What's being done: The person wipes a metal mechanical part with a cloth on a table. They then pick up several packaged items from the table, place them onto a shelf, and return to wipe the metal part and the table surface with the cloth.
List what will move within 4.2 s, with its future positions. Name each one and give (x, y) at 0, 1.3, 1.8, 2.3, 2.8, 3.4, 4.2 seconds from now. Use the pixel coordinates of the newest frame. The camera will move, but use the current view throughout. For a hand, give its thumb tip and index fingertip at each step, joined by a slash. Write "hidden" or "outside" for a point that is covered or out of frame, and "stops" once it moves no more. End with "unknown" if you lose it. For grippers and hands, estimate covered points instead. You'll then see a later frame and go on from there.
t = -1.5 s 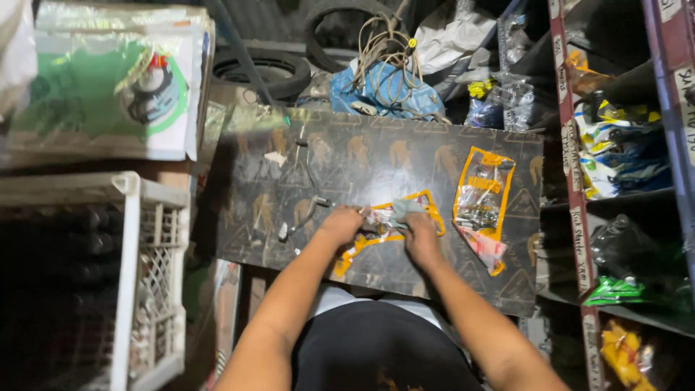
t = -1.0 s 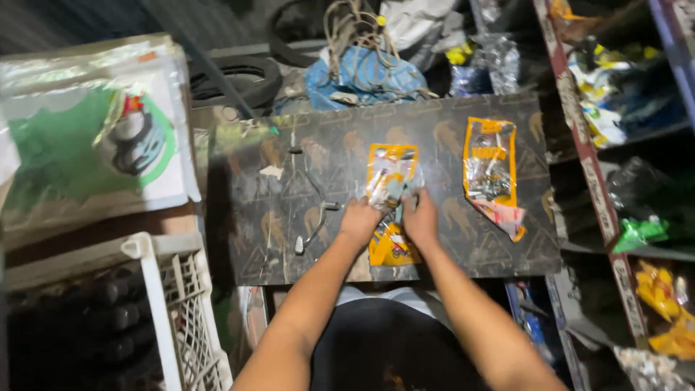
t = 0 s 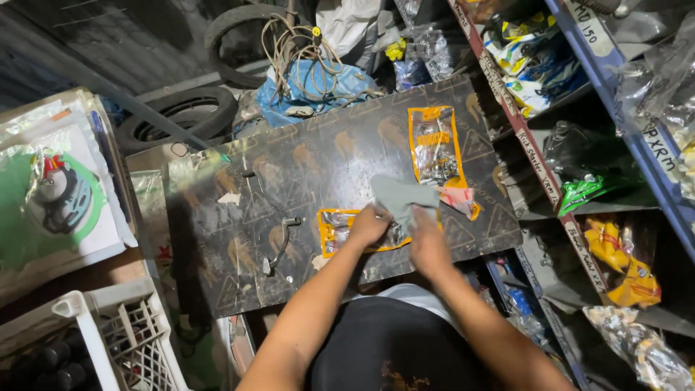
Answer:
orange-edged plastic packet with metal part and red-white back: (377, 229) (372, 230) (354, 230) (355, 231) (362, 231) (364, 234) (361, 229)
grey-green cloth: (403, 200) (417, 211) (388, 218) (392, 230) (406, 215) (412, 213) (411, 207)
left hand: (389, 218)/(383, 215) (369, 234)/(369, 225) (351, 263)/(358, 224) (347, 265)/(358, 225) (355, 244)/(361, 229) (352, 222)/(345, 221) (351, 214)/(344, 220)
right hand: (417, 235)/(413, 213) (421, 221)/(427, 213) (376, 242)/(387, 216) (377, 243)/(397, 223) (399, 236)/(406, 208) (414, 233)/(414, 207) (413, 232)/(411, 205)

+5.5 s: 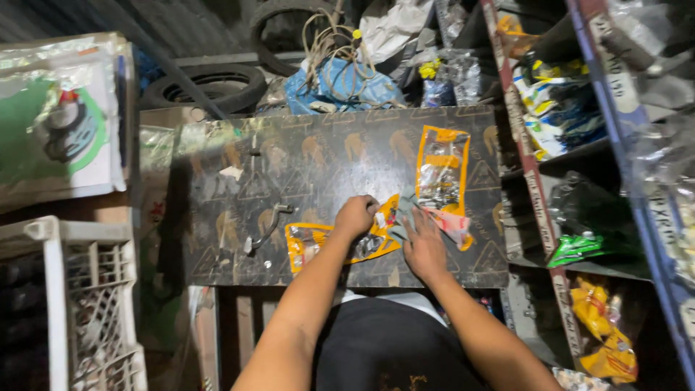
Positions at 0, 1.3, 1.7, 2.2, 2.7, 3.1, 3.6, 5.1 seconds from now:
orange-edged plastic packet with metal part and red-white back: (350, 241) (351, 239) (352, 237) (356, 230) (359, 226) (363, 224) (357, 227) (369, 226)
grey-green cloth: (405, 218) (357, 229) (359, 225) (384, 188) (351, 213) (318, 213) (342, 215) (419, 241)
left hand: (376, 207)/(375, 208) (352, 252)/(348, 231) (353, 250)/(348, 230) (315, 253)/(313, 232) (321, 241)/(319, 244) (311, 242)/(310, 240) (301, 240)/(303, 241) (377, 255)/(380, 224)
right hand: (406, 241)/(403, 218) (359, 254)/(357, 239) (369, 255)/(359, 239) (398, 207)/(385, 195) (354, 245)/(349, 219) (318, 251)/(313, 227) (337, 244)/(333, 224) (446, 237)/(437, 242)

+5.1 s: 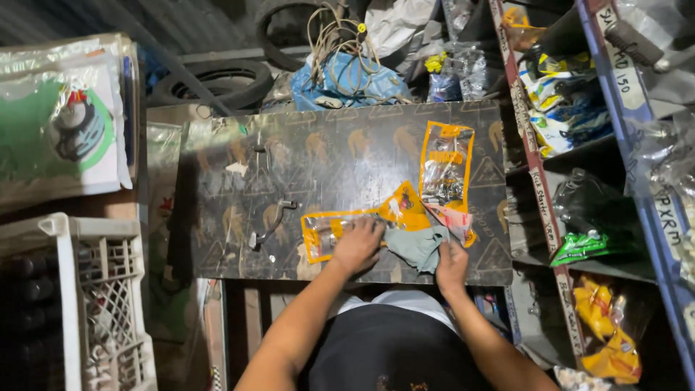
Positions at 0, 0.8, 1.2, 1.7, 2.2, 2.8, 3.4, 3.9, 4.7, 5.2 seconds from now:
orange-edged plastic packet with metal part and red-white back: (367, 228) (358, 226) (334, 225) (333, 224) (332, 214) (348, 204) (354, 198) (353, 206) (348, 203) (350, 200)
grey-green cloth: (417, 244) (387, 232) (382, 192) (342, 190) (378, 197) (330, 191) (306, 204) (347, 195) (355, 208) (322, 216)
left hand: (374, 257)/(378, 227) (348, 214)/(351, 201) (324, 237)/(331, 222) (326, 251)/(332, 235) (323, 230)/(339, 223) (305, 233)/(307, 222) (293, 244)/(298, 222) (293, 244)/(303, 219) (294, 246)/(304, 237) (294, 245)/(297, 216)
right hand: (445, 241)/(435, 246) (404, 221)/(395, 228) (375, 210)/(374, 200) (322, 221)/(339, 203) (354, 216)/(377, 199) (319, 218)/(323, 201) (299, 223)/(311, 215) (345, 220)/(349, 197) (351, 229)/(361, 210) (317, 251)/(316, 230)

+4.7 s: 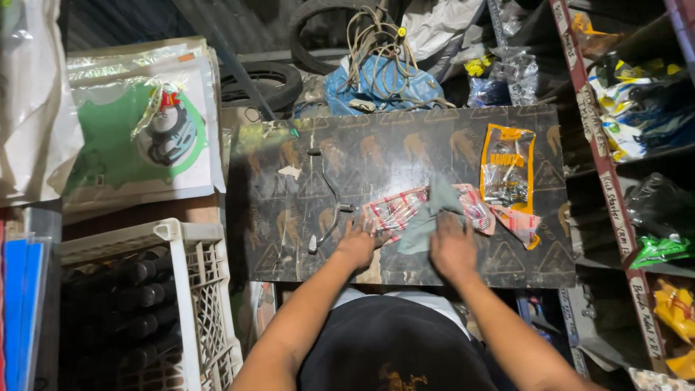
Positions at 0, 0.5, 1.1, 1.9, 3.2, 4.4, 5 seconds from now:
grey-green cloth: (433, 214) (401, 222) (403, 207) (416, 180) (458, 182) (463, 191) (450, 205)
left hand: (373, 252)/(379, 243) (373, 251)/(373, 222) (368, 254)/(372, 237) (396, 261)/(383, 247) (389, 244)/(384, 242) (423, 245)/(421, 234) (420, 244)/(427, 227)
right hand: (431, 236)/(439, 216) (397, 257)/(394, 236) (407, 229)/(410, 216) (400, 216)/(410, 197) (451, 219)/(458, 206) (446, 237)/(457, 212) (432, 245)/(449, 225)

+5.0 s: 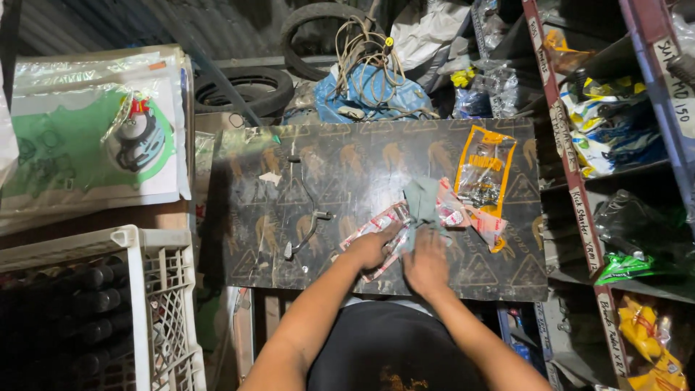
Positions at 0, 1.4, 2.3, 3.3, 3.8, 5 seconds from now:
orange-edged plastic packet with metal part and red-white back: (404, 223) (415, 223) (416, 226) (412, 223) (413, 226) (385, 251)
grey-green cloth: (421, 212) (419, 240) (420, 245) (448, 241) (463, 207) (449, 218)
left hand: (390, 249)/(398, 233) (386, 252)/(395, 242) (404, 249)/(406, 242) (407, 252)/(404, 235) (400, 256)/(400, 238) (384, 247)/(386, 248)
right hand: (403, 251)/(420, 231) (403, 264)/(409, 258) (415, 269)/(406, 248) (449, 238)/(450, 220) (466, 203)/(466, 217) (433, 230)/(460, 208)

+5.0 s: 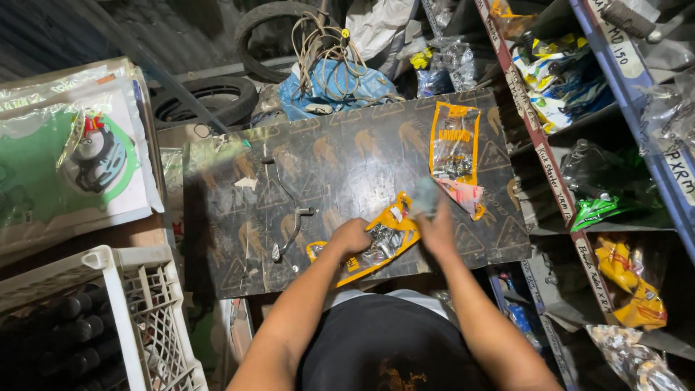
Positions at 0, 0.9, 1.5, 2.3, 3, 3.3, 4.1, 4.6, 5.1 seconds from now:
orange-edged plastic packet with metal part and red-white back: (369, 241) (364, 224) (364, 221) (367, 223) (382, 189) (387, 185) (383, 188) (384, 194) (383, 202)
grey-green cloth: (425, 198) (387, 193) (385, 191) (412, 203) (387, 197) (370, 211) (387, 214) (389, 217) (387, 226)
left hand: (367, 237)/(370, 238) (370, 220)/(362, 206) (372, 215)/(363, 205) (358, 214)/(351, 222) (350, 220)/(349, 212) (346, 234)/(352, 222) (344, 245)/(349, 221) (343, 222)/(337, 205) (365, 230)/(362, 237)
right hand: (411, 212)/(433, 187) (381, 199)/(394, 190) (378, 192)/(386, 192) (412, 207)/(415, 203) (382, 219)/(384, 195) (370, 229)/(366, 203) (389, 230)/(384, 212) (399, 221)/(399, 214) (393, 216)/(392, 221)

